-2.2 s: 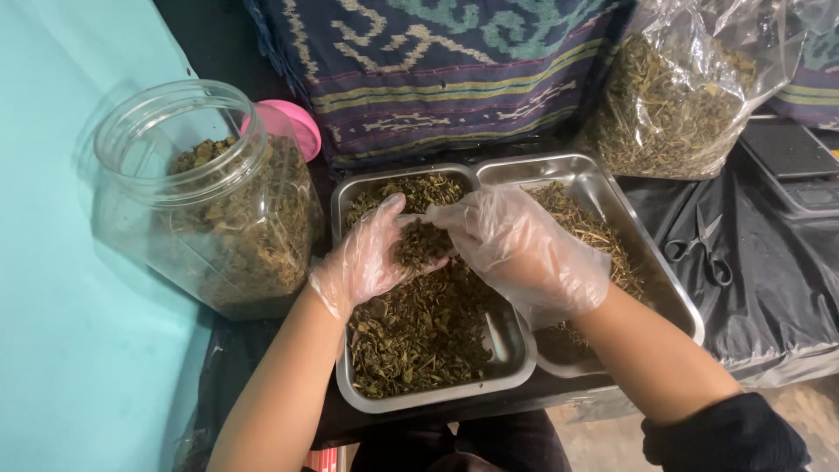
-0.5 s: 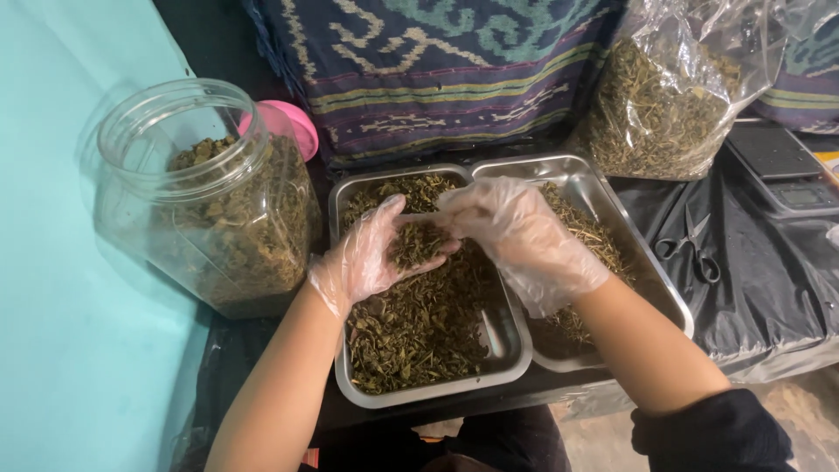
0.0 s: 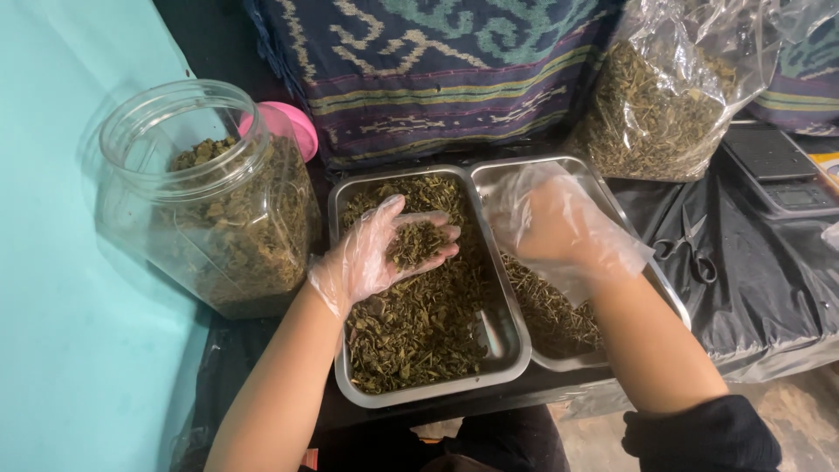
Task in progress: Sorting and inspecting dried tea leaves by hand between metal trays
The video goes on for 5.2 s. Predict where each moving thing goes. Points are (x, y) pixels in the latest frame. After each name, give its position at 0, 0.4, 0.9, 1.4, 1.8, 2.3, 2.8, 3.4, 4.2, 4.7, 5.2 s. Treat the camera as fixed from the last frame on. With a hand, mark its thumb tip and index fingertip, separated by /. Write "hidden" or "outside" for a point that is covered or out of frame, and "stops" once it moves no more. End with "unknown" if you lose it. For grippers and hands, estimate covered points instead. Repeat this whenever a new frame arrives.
left hand: (403, 193)/(446, 215) (409, 222)/(437, 221) (411, 239)/(440, 236) (404, 194)/(438, 220) (407, 198)/(452, 224) (409, 201)/(447, 226) (426, 259)/(420, 213) (417, 195)/(448, 221) (413, 196)/(445, 226) (412, 193)/(441, 219) (434, 270)/(428, 206)
right hand: (490, 225)/(475, 227) (431, 252)/(423, 242) (434, 216)/(433, 231) (440, 247)/(426, 235) (466, 231)/(456, 229) (433, 251)/(427, 245) (432, 237)/(426, 238) (471, 238)/(452, 218) (451, 258)/(442, 233) (451, 259)/(440, 248) (441, 269)/(430, 255)

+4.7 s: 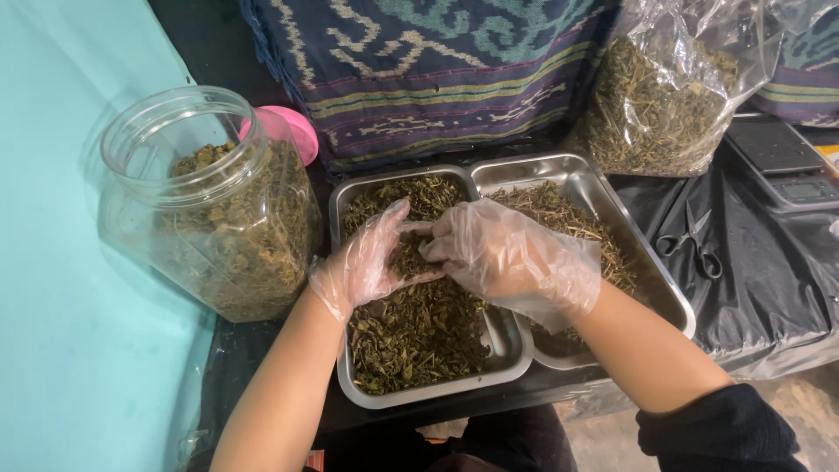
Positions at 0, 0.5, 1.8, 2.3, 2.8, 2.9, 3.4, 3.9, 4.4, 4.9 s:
left hand: (408, 195)/(439, 220) (433, 271)/(426, 207) (403, 199)/(437, 224) (408, 196)/(445, 220) (408, 206)/(440, 226) (417, 202)/(437, 218) (405, 200)/(448, 227) (420, 276)/(437, 236) (403, 280)/(423, 227) (394, 198)/(440, 224)
right hand: (448, 260)/(438, 249) (440, 270)/(428, 256) (497, 212)/(496, 227) (448, 246)/(442, 244) (457, 232)/(445, 225) (451, 237)/(440, 229) (491, 214)/(493, 224) (431, 254)/(419, 236) (412, 241)/(413, 239) (426, 227)/(424, 234)

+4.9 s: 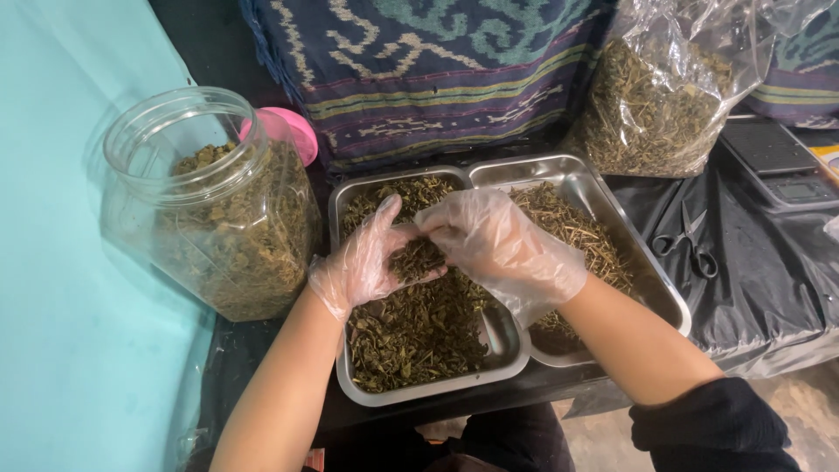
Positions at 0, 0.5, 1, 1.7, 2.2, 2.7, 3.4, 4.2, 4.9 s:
handful of dried tea leaves: (416, 258) (410, 263) (405, 263) (414, 258) (412, 258) (408, 260) (405, 245) (411, 253) (408, 255)
left hand: (393, 196)/(439, 223) (421, 274)/(444, 242) (394, 195)/(440, 225) (411, 237)/(430, 225) (423, 226)/(439, 227) (436, 231)/(449, 233) (406, 218)/(427, 214) (402, 201)/(440, 221) (410, 217)/(434, 216)
right hand: (424, 225)/(422, 231) (421, 247)/(415, 239) (422, 244)/(417, 249) (428, 223)/(422, 214) (422, 232)/(418, 230) (422, 230)/(418, 231) (474, 225)/(468, 237) (438, 234)/(428, 231) (438, 246)/(437, 239)

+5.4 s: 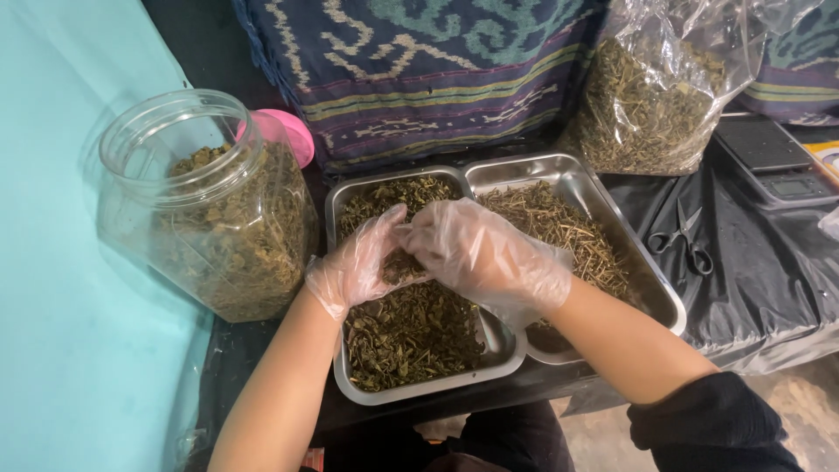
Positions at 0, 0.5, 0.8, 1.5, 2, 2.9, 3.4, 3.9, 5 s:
left hand: (405, 200)/(437, 224) (412, 196)/(445, 225) (401, 200)/(442, 226) (393, 204)/(435, 225) (384, 198)/(428, 225) (385, 197)/(428, 224) (390, 193)/(442, 226) (387, 196)/(437, 227) (388, 201)/(434, 226)
right hand: (424, 247)/(415, 248) (429, 244)/(422, 237) (483, 233)/(478, 229) (431, 264)/(420, 259) (440, 247)/(426, 243) (409, 252)/(413, 255) (492, 225)/(498, 232) (452, 227)/(443, 239) (409, 251)/(408, 251)

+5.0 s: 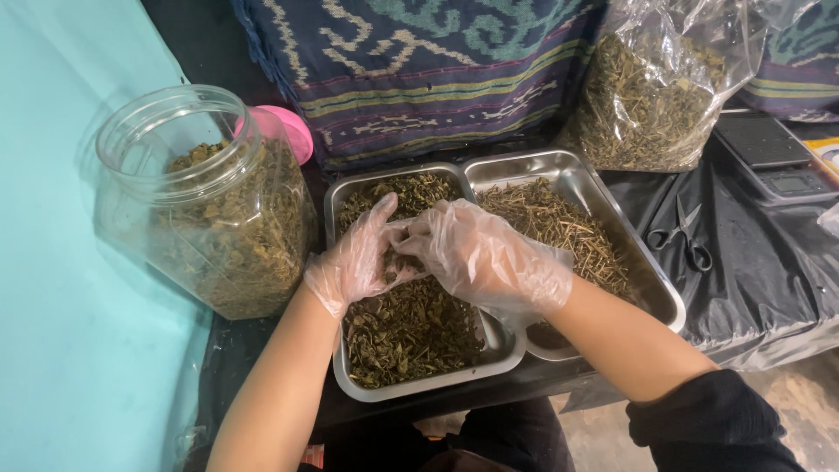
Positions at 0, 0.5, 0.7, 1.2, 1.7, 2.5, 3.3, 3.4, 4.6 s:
handful of dried tea leaves: (399, 260) (398, 261) (408, 254) (415, 247) (393, 256) (414, 250) (412, 259) (410, 262) (402, 256)
left hand: (388, 197)/(434, 222) (387, 196)/(433, 225) (390, 196)/(438, 219) (390, 188)/(443, 223) (391, 191)/(438, 220) (418, 258)/(442, 231) (432, 233)/(446, 233) (426, 239)/(441, 243) (401, 192)/(444, 218)
right hand: (409, 246)/(409, 247) (403, 245)/(393, 255) (419, 225)/(407, 233) (489, 208)/(475, 223) (390, 258)/(399, 244) (437, 227)/(439, 240) (423, 241)/(429, 243) (426, 236)/(439, 238) (412, 237)/(399, 232)

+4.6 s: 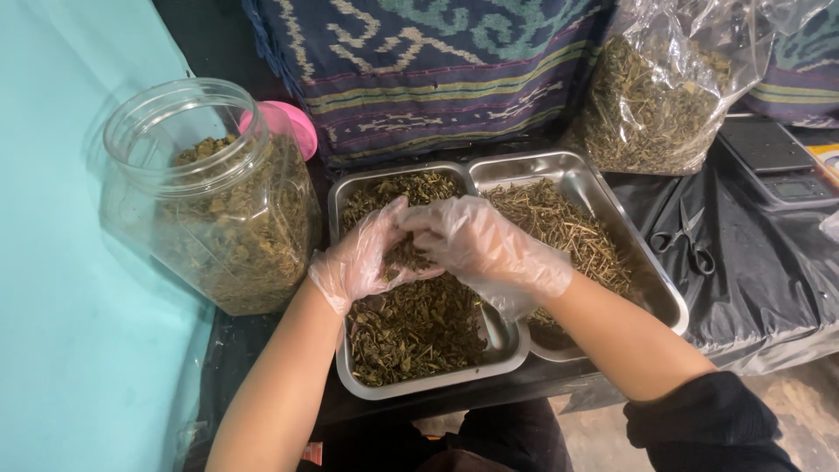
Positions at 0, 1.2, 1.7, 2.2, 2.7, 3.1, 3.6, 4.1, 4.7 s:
left hand: (407, 191)/(449, 217) (406, 190)/(437, 228) (398, 197)/(436, 228) (394, 195)/(433, 229) (395, 196)/(438, 230) (393, 196)/(432, 231) (393, 193)/(438, 226) (396, 185)/(451, 223) (398, 191)/(444, 224)
right hand: (418, 236)/(405, 230) (437, 241)/(431, 241) (436, 259)/(419, 271) (449, 232)/(437, 236) (445, 223)/(432, 219) (431, 246)/(419, 239) (447, 224)/(455, 227) (475, 220)/(490, 223) (452, 250)/(449, 250)

